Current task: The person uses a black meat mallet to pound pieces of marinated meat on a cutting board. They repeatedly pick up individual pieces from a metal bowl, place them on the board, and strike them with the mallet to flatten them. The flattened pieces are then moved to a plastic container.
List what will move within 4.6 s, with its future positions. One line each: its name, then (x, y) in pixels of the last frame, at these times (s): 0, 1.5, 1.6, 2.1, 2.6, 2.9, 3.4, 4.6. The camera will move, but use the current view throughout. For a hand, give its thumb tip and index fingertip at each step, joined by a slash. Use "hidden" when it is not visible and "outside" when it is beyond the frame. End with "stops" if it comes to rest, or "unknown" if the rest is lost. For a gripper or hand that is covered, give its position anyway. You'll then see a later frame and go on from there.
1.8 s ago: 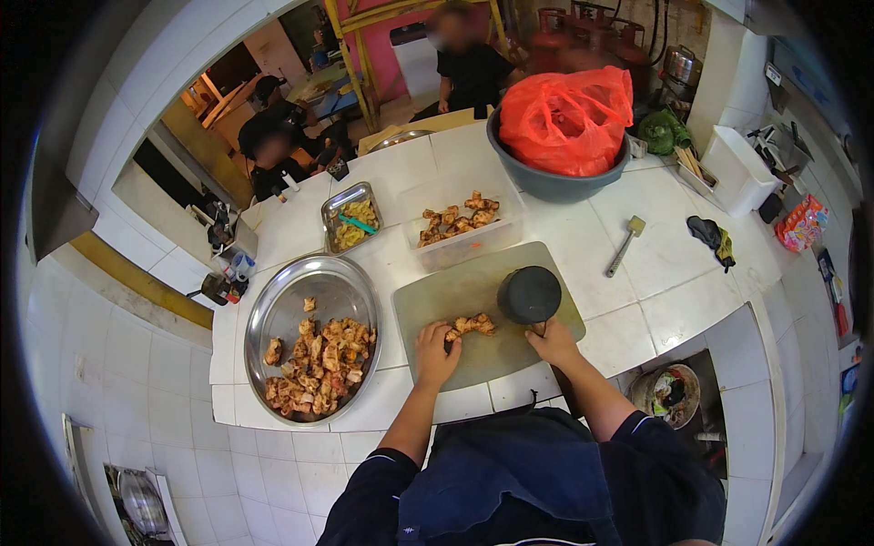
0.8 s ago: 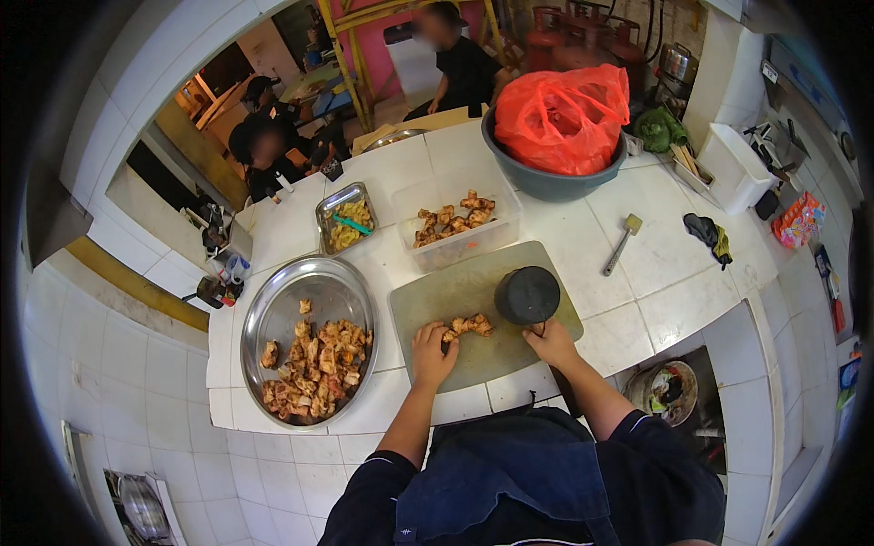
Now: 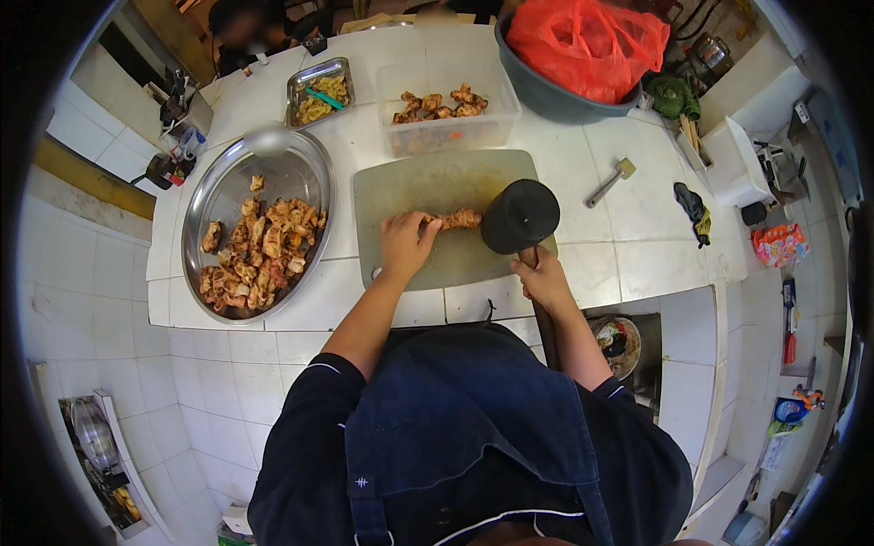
black mallet with wooden handle: (522, 220) (516, 217) (517, 216) (521, 148) (428, 217) (455, 130) (480, 227) (496, 155)
marinated chicken piece: (457, 220) (441, 221) (441, 221) (436, 221) (403, 164) stops
left hand: (437, 222)/(424, 223) (436, 226)/(427, 211) (437, 229)/(428, 210) (420, 222)/(415, 206) (378, 252)/(374, 234) (388, 273)/(377, 254) (414, 209)/(403, 189) (371, 272)/(362, 255)
right hand: (515, 263)/(522, 261) (508, 258)/(510, 256) (508, 256)/(510, 255) (512, 184)/(508, 200) (428, 247)/(452, 246) (451, 182)/(469, 191) (490, 268)/(497, 254) (465, 197)/(487, 197)

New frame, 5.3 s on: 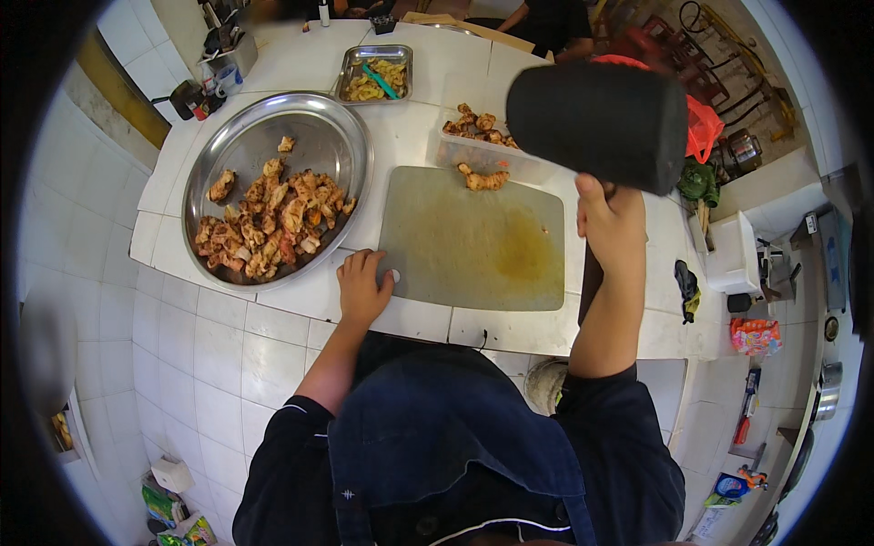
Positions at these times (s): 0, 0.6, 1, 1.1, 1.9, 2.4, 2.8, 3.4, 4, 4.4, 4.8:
black mallet with wooden handle: (597, 130) (519, 295) (553, 293) (556, 288) (525, 228) (603, 200) (533, 189) (501, 178) (494, 194) (585, 190) (563, 211)
marinated chicken piece: (482, 177) (490, 177) (501, 251) (501, 253) (534, 197) stops
left hand: (387, 275)/(382, 254) (474, 204)/(469, 172) (469, 266)/(473, 240) (469, 266)/(472, 233) (326, 368)/(325, 376) (277, 410)/(275, 415) (283, 384)/(285, 388) (282, 391)/(284, 392) (287, 393)/(285, 391) (294, 391)/(291, 388) (305, 369)/(307, 370)
right hand: (566, 179)/(574, 182) (511, 321)/(514, 339) (538, 317)/(539, 339) (541, 313)/(542, 333) (519, 254)/(529, 264) (573, 233)/(574, 260) (513, 213)/(529, 241) (486, 212)/(508, 237) (485, 235)/(511, 248) (556, 221)/(575, 232) (547, 235)/(564, 245)

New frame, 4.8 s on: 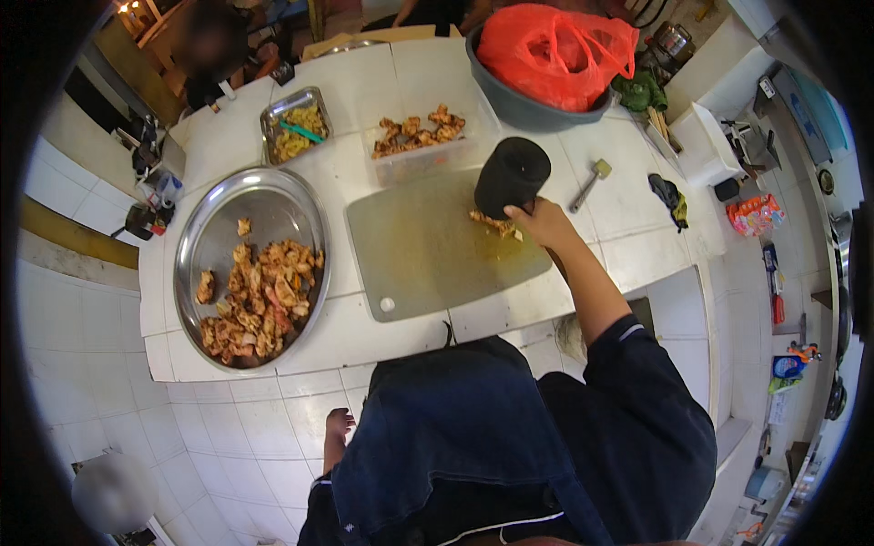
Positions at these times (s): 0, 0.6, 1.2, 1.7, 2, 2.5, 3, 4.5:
black mallet with wooden handle: (513, 180) (544, 157) (531, 144) (449, 262) (444, 273) (442, 217) (434, 230) (436, 227)
marinated chicken piece: (494, 224) (494, 224) (494, 224) (494, 224) (494, 224) (494, 224) (494, 224) (504, 173)
left hand: (348, 412)/(350, 412) (368, 442)/(361, 441) (358, 428)/(356, 429) (355, 433)/(349, 434) (354, 413)/(355, 413) (373, 444)/(362, 438) (386, 440)/(374, 436) (361, 433)/(365, 432)
right hand: (507, 210)/(528, 211) (533, 185)/(547, 199) (519, 181)/(540, 189) (473, 285)/(491, 268) (473, 285)/(479, 266) (452, 249)/(460, 253) (450, 263)/(456, 261) (517, 162)/(493, 166)

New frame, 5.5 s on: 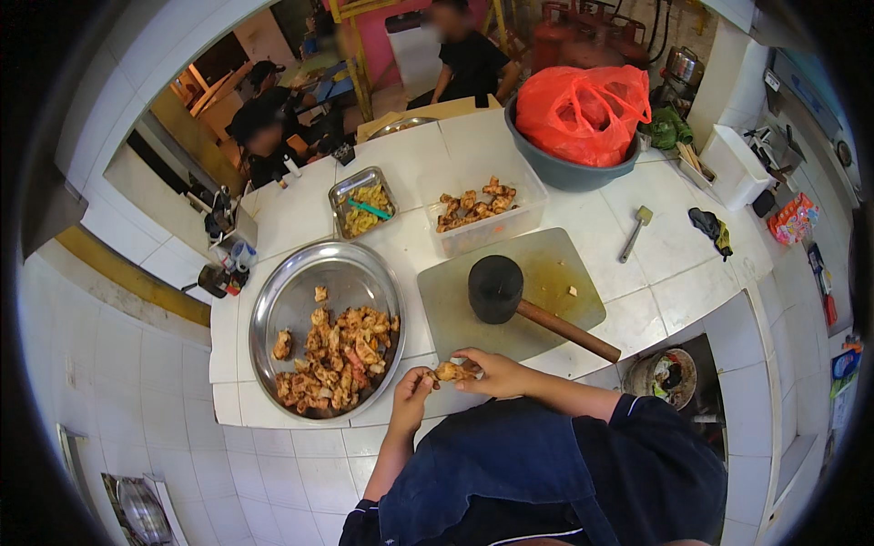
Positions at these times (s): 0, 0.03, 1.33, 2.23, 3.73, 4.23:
black mallet with wooden handle: (498, 291) (498, 291) (506, 289) (536, 282) (488, 283) (540, 278)
marinated chicken piece: (452, 371) (450, 368) (464, 348) (499, 328) stops
left hand: (429, 376)/(432, 375) (426, 373)/(429, 372) (440, 353)/(443, 354) (455, 361)/(449, 347) (447, 385)/(441, 376) (449, 386)/(443, 378)
right hand: (459, 385)/(454, 354) (460, 383)/(455, 347) (538, 334)/(545, 321) (559, 325)/(572, 317) (493, 324)/(514, 320) (535, 307)/(552, 295)

